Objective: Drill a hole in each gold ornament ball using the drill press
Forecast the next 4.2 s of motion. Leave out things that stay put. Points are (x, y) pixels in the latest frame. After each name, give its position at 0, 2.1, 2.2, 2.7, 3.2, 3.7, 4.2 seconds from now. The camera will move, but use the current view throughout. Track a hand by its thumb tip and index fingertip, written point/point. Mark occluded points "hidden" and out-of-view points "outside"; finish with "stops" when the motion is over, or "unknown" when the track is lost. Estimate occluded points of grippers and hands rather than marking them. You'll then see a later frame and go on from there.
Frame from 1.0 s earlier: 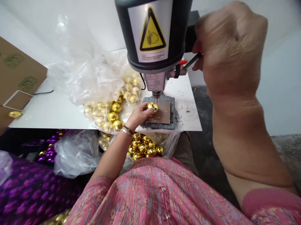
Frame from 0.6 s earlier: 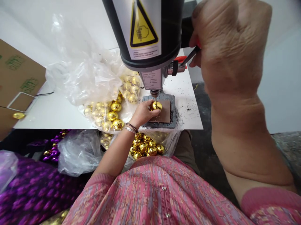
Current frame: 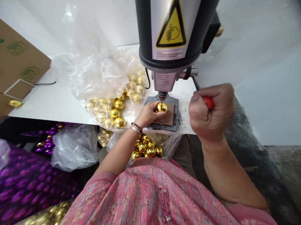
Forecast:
red-knobbed drill press lever: (205, 100) hidden hidden hidden (205, 75) (201, 74) (205, 67)
clear plastic bag of gold balls: (147, 148) (143, 145) (140, 147) (138, 152) (141, 149) stops
gold ornament ball: (119, 123) (119, 123) (119, 123) (119, 123) (119, 123) (129, 121) (152, 112)
left hand: (163, 113)/(163, 107) (114, 144)/(115, 143) (106, 146)/(108, 144) (119, 154)/(121, 146) (130, 133)/(135, 131) (133, 123)/(130, 117) (157, 112)/(153, 108)

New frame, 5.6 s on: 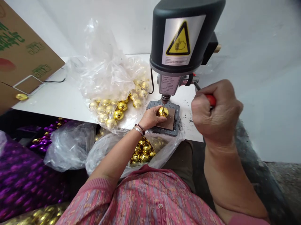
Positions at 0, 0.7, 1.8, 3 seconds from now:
red-knobbed drill press lever: (208, 98) (195, 106) (202, 86) (202, 88)
gold ornament ball: hidden (125, 113) (131, 114) (114, 117)
left hand: (166, 119)/(165, 109) (166, 119)/(165, 112) (132, 112)/(132, 112) (119, 118)/(120, 117)
right hand: (199, 96)/(196, 100) (189, 108)/(184, 106) (213, 81)/(203, 89) (207, 90)/(199, 94)

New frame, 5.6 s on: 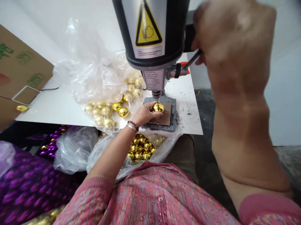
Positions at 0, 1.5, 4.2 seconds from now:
red-knobbed drill press lever: (195, 58) (193, 75) (188, 77)
gold ornament ball: (159, 109) (152, 122) hidden
gold ornament ball: (123, 112) (123, 112) (120, 106)
left hand: (162, 114)/(161, 106) (155, 130)/(153, 122) (122, 107)/(119, 107)
right hand: (198, 20)/(214, 48) (204, 57)/(200, 73) (196, 75)/(193, 84)

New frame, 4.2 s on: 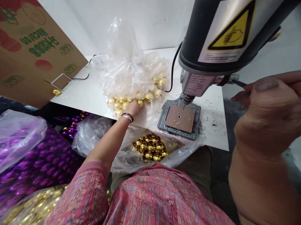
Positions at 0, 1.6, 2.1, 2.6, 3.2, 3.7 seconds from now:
red-knobbed drill press lever: (244, 86) hidden hidden (262, 54) (243, 109) (234, 109)
gold ornament ball: (140, 103) (180, 112) stops
left hand: (142, 104)/(138, 104) (182, 119)/(180, 110) (184, 119)/(181, 113) (183, 119)/(181, 114) (182, 120)/(182, 111) (182, 120)/(181, 108)

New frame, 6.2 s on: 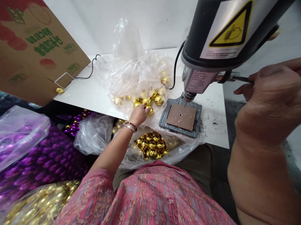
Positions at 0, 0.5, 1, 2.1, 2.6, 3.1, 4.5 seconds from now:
red-knobbed drill press lever: (246, 80) (245, 80) (247, 79) hidden (257, 92) hidden hidden
gold ornament ball: (149, 110) (151, 108) (164, 112) (181, 110) (181, 112) (182, 111) hidden
left hand: (149, 108)/(148, 108) (148, 106)/(153, 101) (168, 112)/(166, 104) (183, 117)/(180, 104) (183, 118)/(181, 105) (183, 119)/(181, 104) (142, 107)/(145, 103)
right hand: (265, 74)/(255, 82) (274, 71)/(254, 83) (267, 71)/(257, 81) unknown

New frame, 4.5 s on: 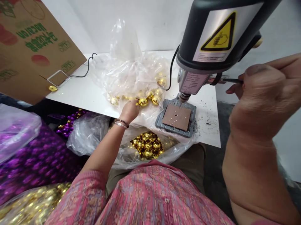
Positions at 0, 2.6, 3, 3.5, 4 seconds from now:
red-knobbed drill press lever: hidden (248, 53) (239, 100) (226, 108) (234, 104)
gold ornament ball: (136, 104) (177, 111) stops
left hand: (138, 108)/(142, 104) (180, 118)/(180, 111) stops

